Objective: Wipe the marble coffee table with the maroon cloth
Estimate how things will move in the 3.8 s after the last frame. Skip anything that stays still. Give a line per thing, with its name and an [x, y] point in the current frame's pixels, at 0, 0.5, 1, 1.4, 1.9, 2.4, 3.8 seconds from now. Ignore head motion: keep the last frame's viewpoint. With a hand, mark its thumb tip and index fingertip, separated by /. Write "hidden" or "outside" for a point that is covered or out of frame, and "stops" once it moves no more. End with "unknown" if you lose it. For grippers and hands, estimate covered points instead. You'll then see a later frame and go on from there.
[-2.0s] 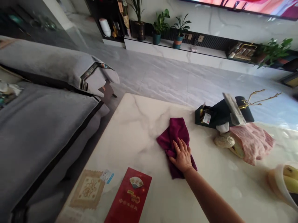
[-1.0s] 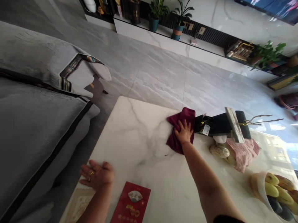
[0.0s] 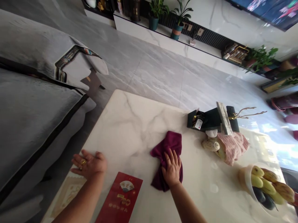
maroon cloth: [168, 159] [172, 133] [173, 116] [168, 137] [166, 134] [166, 113] [159, 114]
left hand: [97, 152]/[82, 153] [96, 152]/[82, 153] [96, 153]/[81, 153] [96, 152]/[82, 153] [96, 152]/[82, 153] [96, 154]/[81, 154] [94, 158]/[82, 156]
right hand: [165, 165]/[164, 152] [168, 134]/[169, 125] [171, 112]/[173, 106] [164, 140]/[165, 130] [161, 136]/[162, 128] [164, 108]/[165, 103] [153, 109]/[157, 104]

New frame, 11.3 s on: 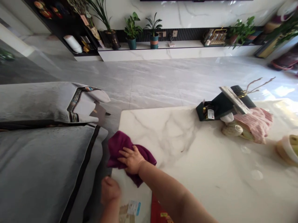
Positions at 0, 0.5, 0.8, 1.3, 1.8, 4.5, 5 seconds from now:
maroon cloth: [129, 156] [162, 162] [213, 155] [210, 156] [200, 150] [186, 131] [173, 116]
right hand: [122, 169]/[118, 159] [160, 173]/[154, 163] [207, 156]/[204, 146] [206, 160]/[199, 147] [197, 158]/[188, 145] [180, 135]/[179, 125] [167, 113]/[167, 107]

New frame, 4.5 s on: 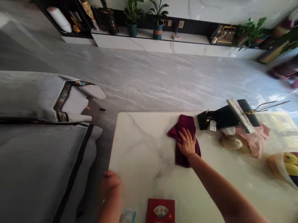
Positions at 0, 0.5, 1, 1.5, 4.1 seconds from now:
maroon cloth: [184, 139] [173, 123] [169, 160] [153, 137] [159, 181]
right hand: [179, 142]/[178, 132] [167, 119]/[168, 112] [163, 168]/[157, 156] [143, 141]/[143, 129] [154, 201]/[150, 185]

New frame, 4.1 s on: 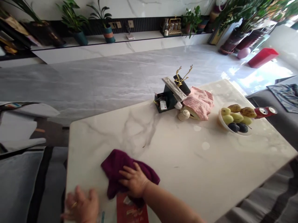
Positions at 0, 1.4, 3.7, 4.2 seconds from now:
maroon cloth: [128, 175] [206, 133] [246, 147] [254, 138]
left hand: [91, 184]/[82, 180] [145, 140]/[134, 139] unknown
right hand: [124, 195]/[118, 182] [201, 131]/[203, 125] [240, 141]/[241, 136] [246, 131]/[253, 130]

